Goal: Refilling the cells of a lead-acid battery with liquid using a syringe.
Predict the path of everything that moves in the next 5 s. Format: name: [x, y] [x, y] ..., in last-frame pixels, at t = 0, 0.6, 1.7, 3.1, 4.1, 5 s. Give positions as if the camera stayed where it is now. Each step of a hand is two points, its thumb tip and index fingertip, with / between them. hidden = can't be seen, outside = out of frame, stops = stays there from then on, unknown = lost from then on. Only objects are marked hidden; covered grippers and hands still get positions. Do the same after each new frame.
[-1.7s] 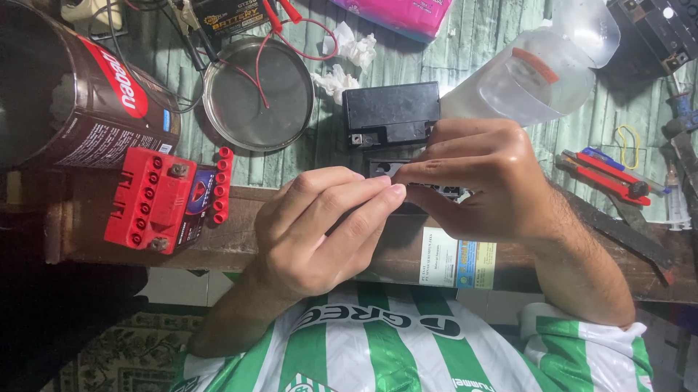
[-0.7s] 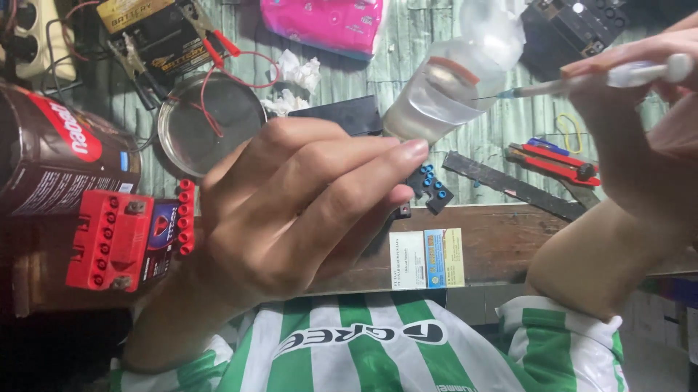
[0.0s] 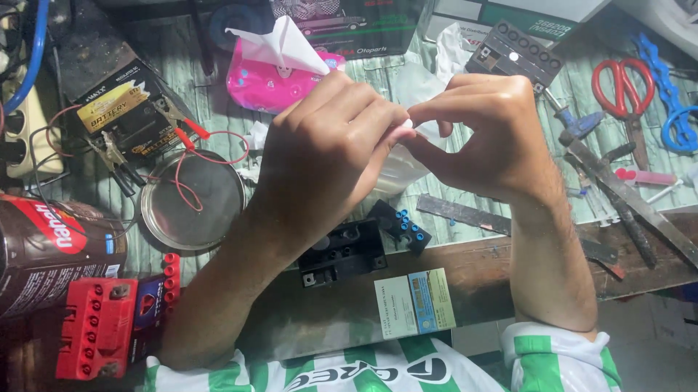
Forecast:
thin clear syringe with white plunger: [407, 125] [405, 121] [407, 123] [332, 323] [304, 275] hidden
left hand: [400, 118]/[390, 127] [399, 106]/[387, 120] [406, 119]/[393, 115] [293, 376]/[295, 353] [289, 295]/[274, 287] [267, 288]/[290, 277]
right hand: [393, 129]/[403, 128] [387, 132]/[397, 132] [386, 140]/[402, 136] [314, 311]/[354, 285] [304, 265]/[337, 272] [312, 256]/[316, 258]

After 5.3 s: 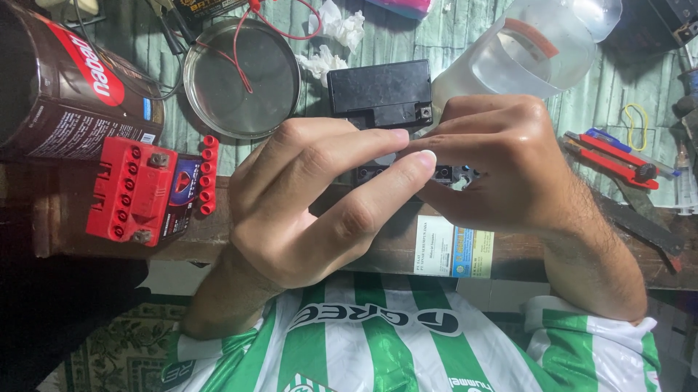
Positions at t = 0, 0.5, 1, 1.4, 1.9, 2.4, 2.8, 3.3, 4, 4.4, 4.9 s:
thin clear syringe with white plunger: hidden hidden hidden hidden hidden hidden [595, 132] [666, 23] outside [605, 35] [591, 67]
left hand: [395, 158]/[426, 158] [384, 154]/[417, 154] [382, 150]/[409, 154] [384, 150]/[406, 154] [380, 151]/[407, 154] [387, 154]/[408, 154] [504, 179]/[532, 135] outside outside [593, 37]/[596, 27] [579, 60]/[578, 60]
right hand: [410, 155]/[407, 163] [402, 154]/[413, 166] [399, 154]/[405, 159] [395, 161]/[404, 157] [400, 156]/[408, 155] [400, 152]/[409, 154] [540, 118]/[562, 121] [639, 5]/[678, 20] outside [563, 39]/[598, 30] [558, 57]/[581, 65]

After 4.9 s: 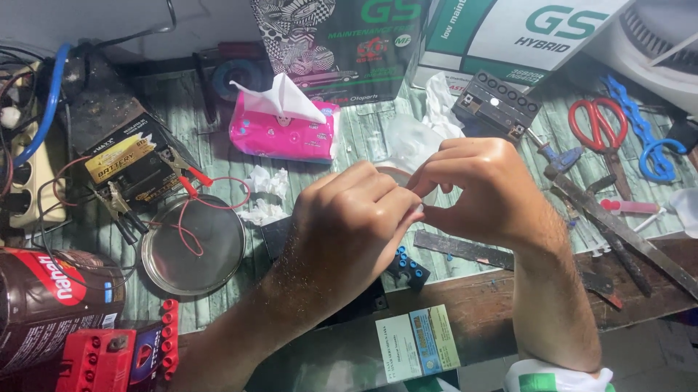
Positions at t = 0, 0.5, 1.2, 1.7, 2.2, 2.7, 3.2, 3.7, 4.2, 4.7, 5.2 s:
thin clear syringe with white plunger: [420, 207] [423, 207] [424, 202] [443, 228] [411, 356] [344, 356] [335, 312] [332, 308] hidden hidden hidden
left hand: [409, 205]/[401, 212] [417, 205]/[398, 220] [441, 206]/[430, 211] [465, 269]/[453, 244] outside outside/[297, 391] [316, 339]/[311, 334] [317, 331]/[309, 324] [310, 331]/[321, 322] [301, 324]/[314, 315] [311, 320]/[319, 312]
right hand: [403, 199]/[417, 203] [419, 197]/[417, 200] [422, 189]/[412, 197] [421, 204]/[434, 213] [442, 377]/[412, 307] [347, 320]/[375, 336] [348, 289]/[385, 305] [341, 290]/[380, 297] [348, 291]/[371, 302] [336, 289]/[371, 304] [339, 288]/[352, 305]

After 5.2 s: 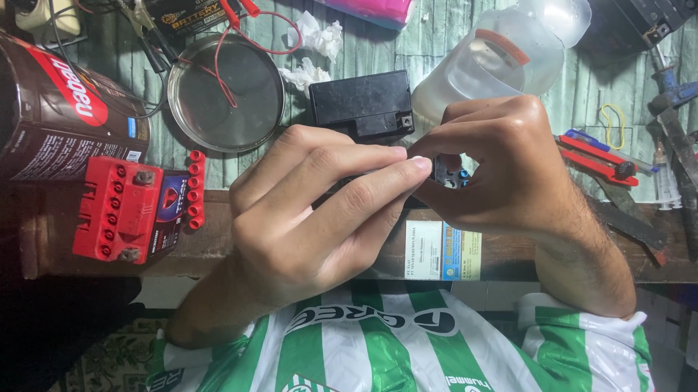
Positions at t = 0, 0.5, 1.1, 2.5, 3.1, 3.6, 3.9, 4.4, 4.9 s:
thin clear syringe with white plunger: hidden hidden hidden hidden hidden [566, 195] [586, 111] [609, 13] [574, 10]
left hand: [407, 169]/[422, 160] [413, 184]/[416, 168] [412, 184]/[413, 170] [424, 204]/[445, 176] [404, 173]/[415, 161] [610, 290]/[670, 275] outside [613, 20]/outside [586, 6]/outside
right hand: [413, 160]/[424, 182] [417, 167]/[408, 176] [408, 166]/[406, 174] [425, 155]/[435, 178] [406, 153]/[408, 168] [563, 266]/[557, 199] [689, 112]/outside [554, 30]/[582, 27] [519, 36]/[537, 32]

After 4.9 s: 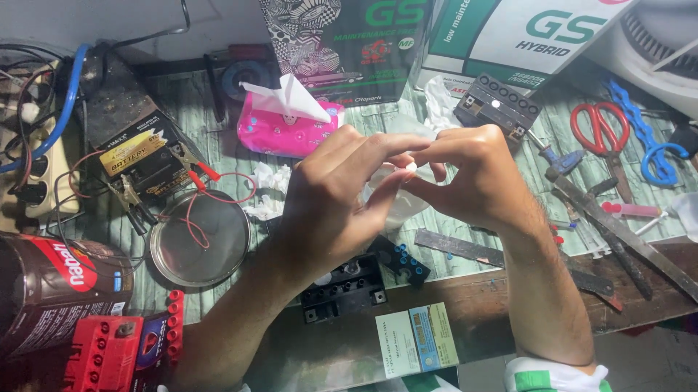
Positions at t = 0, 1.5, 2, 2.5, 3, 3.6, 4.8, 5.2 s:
thin clear syringe with white plunger: [410, 168] [401, 179] [412, 268] [372, 365] [348, 325] hidden hidden hidden
left hand: [407, 173]/[422, 141] [393, 182]/[391, 167] [421, 358]/[417, 330] outside [298, 376]/[303, 363] [301, 330]/[297, 333] [282, 331]/[289, 330] [275, 334]/[292, 329]
right hand: [394, 177]/[404, 173] [381, 188]/[402, 183] [408, 205]/[411, 227] [351, 308]/[389, 329] [347, 290]/[371, 306] [333, 286]/[358, 297] [328, 288]/[348, 300] [331, 287]/[350, 300]

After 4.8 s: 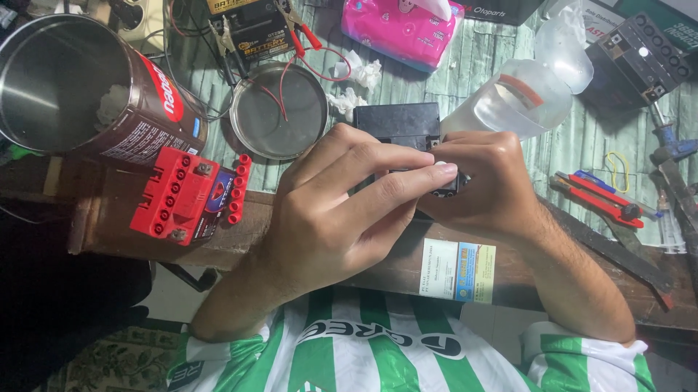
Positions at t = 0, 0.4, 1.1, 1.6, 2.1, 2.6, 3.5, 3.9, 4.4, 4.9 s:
thin clear syringe with white plunger: hidden hidden hidden hidden hidden hidden hidden [601, 158] [639, 78] [587, 66]
left hand: [419, 177]/[445, 169] [413, 178]/[446, 170] [407, 179]/[447, 173] [399, 188]/[438, 177] [383, 183]/[435, 177] [379, 183]/[431, 177] [383, 192]/[434, 179] [467, 161]/[531, 140] [629, 98]/[636, 67] [571, 69]/[577, 53]
right hand: [430, 176]/[452, 191] [433, 176]/[455, 192] [429, 173]/[432, 194] [422, 173]/[420, 187] [420, 171]/[415, 186] [415, 170]/[412, 180] [426, 169]/[421, 181] [588, 154]/[613, 150] [605, 66]/[608, 81] [572, 58]/[578, 70]

